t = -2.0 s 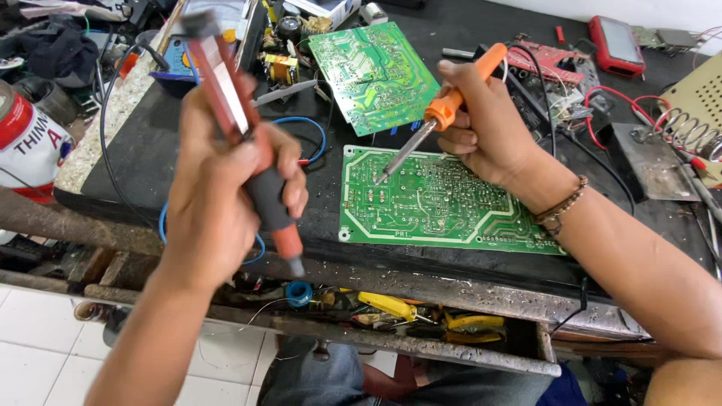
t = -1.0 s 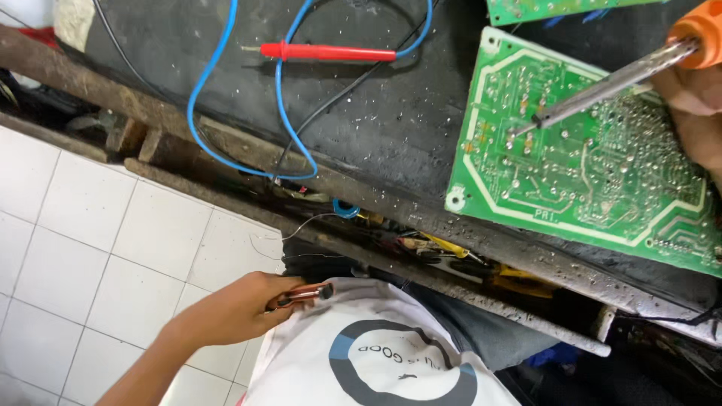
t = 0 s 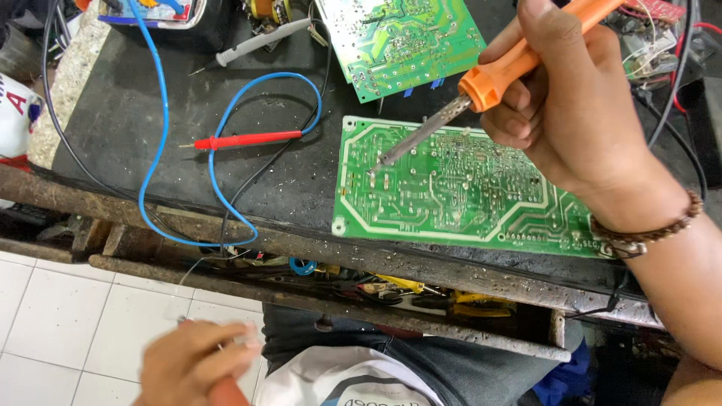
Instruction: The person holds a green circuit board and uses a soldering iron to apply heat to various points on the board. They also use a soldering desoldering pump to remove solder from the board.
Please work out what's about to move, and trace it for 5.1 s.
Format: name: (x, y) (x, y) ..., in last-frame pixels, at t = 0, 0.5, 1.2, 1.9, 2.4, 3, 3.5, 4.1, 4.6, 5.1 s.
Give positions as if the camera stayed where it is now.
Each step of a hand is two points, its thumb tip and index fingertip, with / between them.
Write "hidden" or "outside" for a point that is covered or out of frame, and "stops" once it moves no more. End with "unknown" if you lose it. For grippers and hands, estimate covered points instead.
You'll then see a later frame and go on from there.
orange soldering iron: (487, 86) (471, 92) (481, 97) (483, 102) (478, 112) (475, 117) stops
red and black desoldering pump: (226, 391) (289, 204) (277, 178) (289, 207) (306, 218) (310, 217) (316, 216) (208, 181) (62, 270) (61, 239)
thin solder wire: (190, 272) hidden hidden (343, 186) (351, 193) (352, 193) (355, 195) (294, 233) hidden hidden
left hand: (244, 359)/(254, 348) (316, 195)/(333, 192) (309, 176)/(314, 158) (341, 196)/(322, 212) (348, 197)/(331, 218) (345, 193)/(325, 219) (348, 195)/(327, 221) (187, 171)/(218, 154) outside/(112, 308) outside/(33, 231)
right hand: (535, 10)/(491, 67) (509, 34)/(475, 78) (509, 39)/(486, 84) (509, 46)/(485, 94) (496, 53)/(474, 106) (483, 57)/(500, 122) (476, 67)/(509, 120) stops

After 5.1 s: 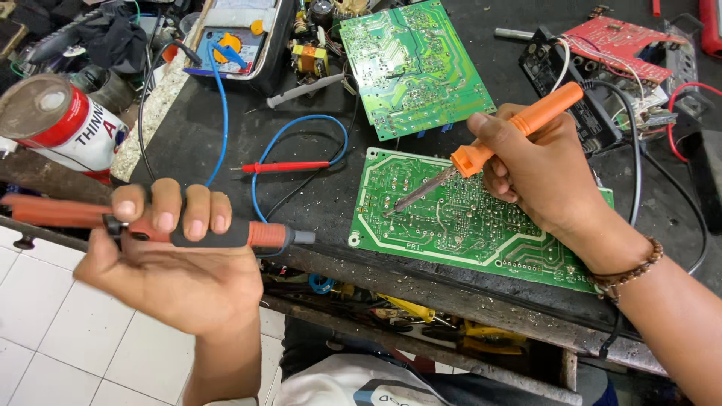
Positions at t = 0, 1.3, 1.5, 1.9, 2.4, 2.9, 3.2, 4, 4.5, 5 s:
orange soldering iron: (472, 158) (472, 160) (471, 161) (477, 162) (477, 162) (475, 163) (477, 163) (520, 125) (490, 146) (464, 181)
red and black desoldering pump: (152, 229) hidden hidden (298, 345) (282, 320) (280, 307) (287, 301) (436, 145) (239, 223) (243, 217)
long green circuit board with white outline: (479, 218) (479, 218) (479, 218) (479, 218) (479, 218) (479, 218) (479, 218) (479, 218) (468, 244) (469, 237)
right hand: (476, 117)/(499, 162) (475, 121)/(496, 160) (476, 122)/(496, 162) (481, 124)/(500, 160) (479, 122)/(498, 159) (480, 121)/(500, 161) (479, 124)/(498, 160) (540, 84)/(550, 123) (508, 99)/(515, 145) (470, 133)/(477, 170)

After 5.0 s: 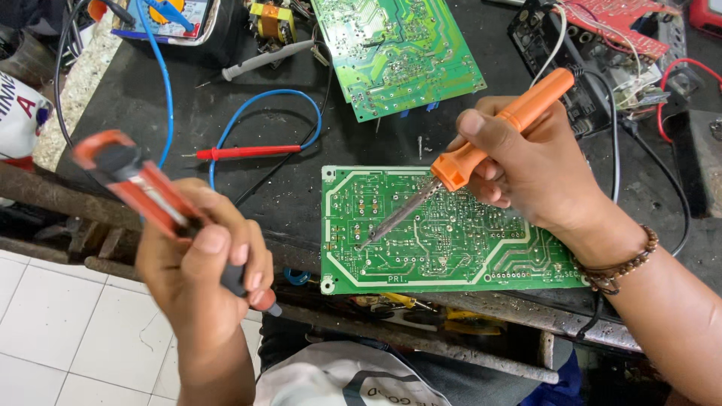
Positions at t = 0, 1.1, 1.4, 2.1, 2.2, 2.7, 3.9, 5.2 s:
orange soldering iron: (456, 168) (444, 168) (442, 167) (450, 170) (450, 169) (448, 170) (451, 176) (477, 135)
red and black desoldering pump: (192, 226) (253, 254) (183, 251) (135, 311) (122, 315) (82, 332) outside (298, 331)
left hand: (219, 225)/(220, 232) (255, 263)/(276, 219) (187, 276)/(172, 207) (89, 308)/(103, 299) (78, 318)/(81, 311) (76, 349)/(28, 316) outside (377, 335)/(345, 305)
right hand: (463, 113)/(469, 155) (449, 118)/(457, 158) (447, 118)/(464, 166) (453, 121)/(473, 170) (454, 120)/(473, 170) (452, 122)/(462, 170) (451, 131)/(485, 178) (496, 80)/(511, 139)

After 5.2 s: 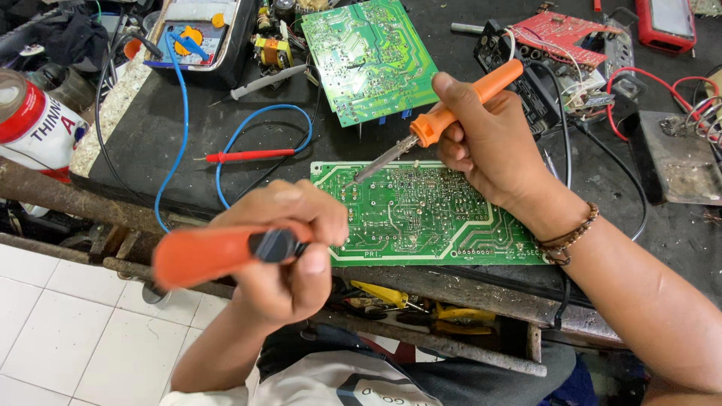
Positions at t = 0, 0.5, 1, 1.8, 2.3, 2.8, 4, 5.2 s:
orange soldering iron: (430, 126) (430, 126) (424, 151) (449, 124) (445, 116) (437, 139) (453, 113) (425, 152)
red and black desoldering pump: (265, 245) (259, 189) (169, 260) (274, 276) (312, 242) (279, 249) (270, 238) (270, 236)
long green circuit board with white outline: (430, 213) (430, 213) (430, 213) (427, 215) (424, 219) stops
left hand: (324, 248)/(305, 233) (307, 221)/(294, 151) (71, 274)/(180, 285) (312, 242)/(318, 231) (331, 247)/(323, 238) (322, 252)/(284, 261) (300, 228)/(279, 244) (309, 238)/(292, 247)
right hand: (440, 80)/(457, 128) (439, 82)/(446, 130) (430, 105)/(442, 144) (463, 78)/(452, 114) (461, 67)/(455, 114) (452, 87)/(441, 129) (474, 67)/(464, 114) (431, 122)/(459, 145)

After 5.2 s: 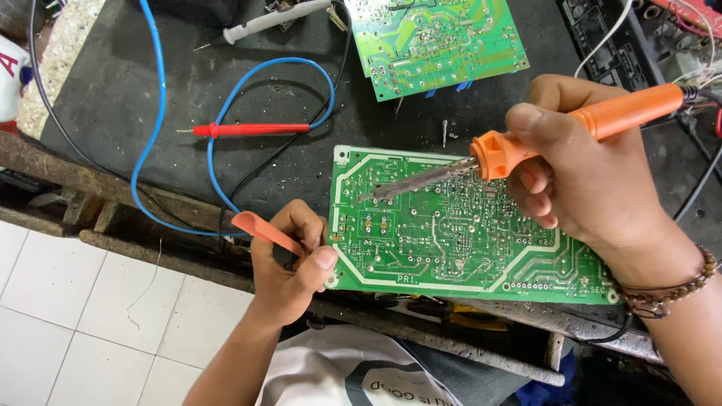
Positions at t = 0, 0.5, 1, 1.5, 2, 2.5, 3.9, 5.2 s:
orange soldering iron: (499, 155) (702, 44) (590, 130) (492, 181) (488, 189) (496, 183) (506, 154) (508, 166)
red and black desoldering pump: (282, 242) (284, 245) (287, 246) (288, 248) (288, 248) (290, 245) (289, 250) (297, 242)
long green circuit board with white outline: (472, 226) (488, 226) (484, 228) (472, 227) (472, 227) (473, 226) (480, 224) (483, 219)
left hand: (332, 249)/(308, 253) (334, 254)/(311, 264) (337, 259)/(312, 270) (336, 260)/(313, 271) (335, 261)/(314, 269) (336, 261)/(312, 269) (331, 278)/(298, 277) (331, 272)/(315, 266)
right hand: (515, 112)/(554, 153) outside (635, 140)/(649, 108) (502, 141)/(546, 171) (496, 154)/(536, 179) (503, 147)/(549, 174) (522, 123)/(516, 138) (504, 156)/(547, 156)

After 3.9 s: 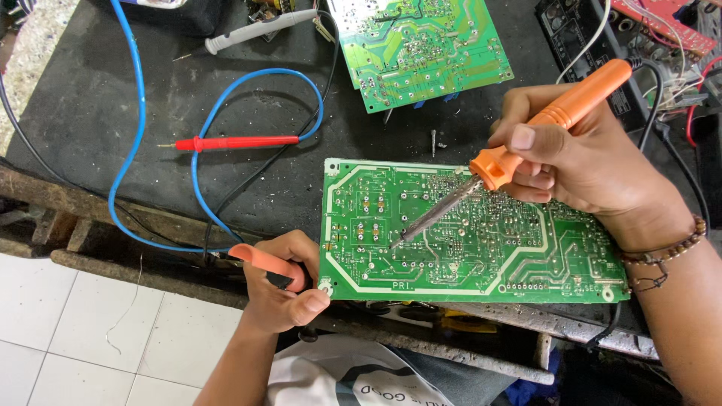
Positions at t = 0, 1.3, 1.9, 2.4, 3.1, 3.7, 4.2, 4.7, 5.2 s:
orange soldering iron: (495, 167) (497, 178) (500, 165) (497, 170) (494, 183) (495, 186) (496, 189) (497, 190) (500, 198)
red and black desoldering pump: (279, 267) (287, 258) outside (65, 346) (261, 349) (333, 309) (318, 276) (310, 253) (330, 236)
thin solder wire: (130, 303) (130, 303) (130, 303) (130, 303) (363, 337) (380, 284) (376, 276) (365, 273) (373, 272)
left hand: (323, 295)/(288, 294) (323, 288)/(306, 281) outside (126, 335)/(124, 316) (335, 334)/(337, 322) (378, 274)/(345, 307) (354, 276)/(342, 287) (342, 283)/(333, 286) (349, 279)/(331, 286)
right hand: (510, 137)/(504, 151) (494, 169)/(533, 168) (500, 152)/(510, 152) (497, 156)/(526, 167) (490, 170)/(524, 175) (492, 172)/(526, 180) (494, 178)/(530, 182) (493, 180)/(529, 184) (500, 186)/(527, 188)

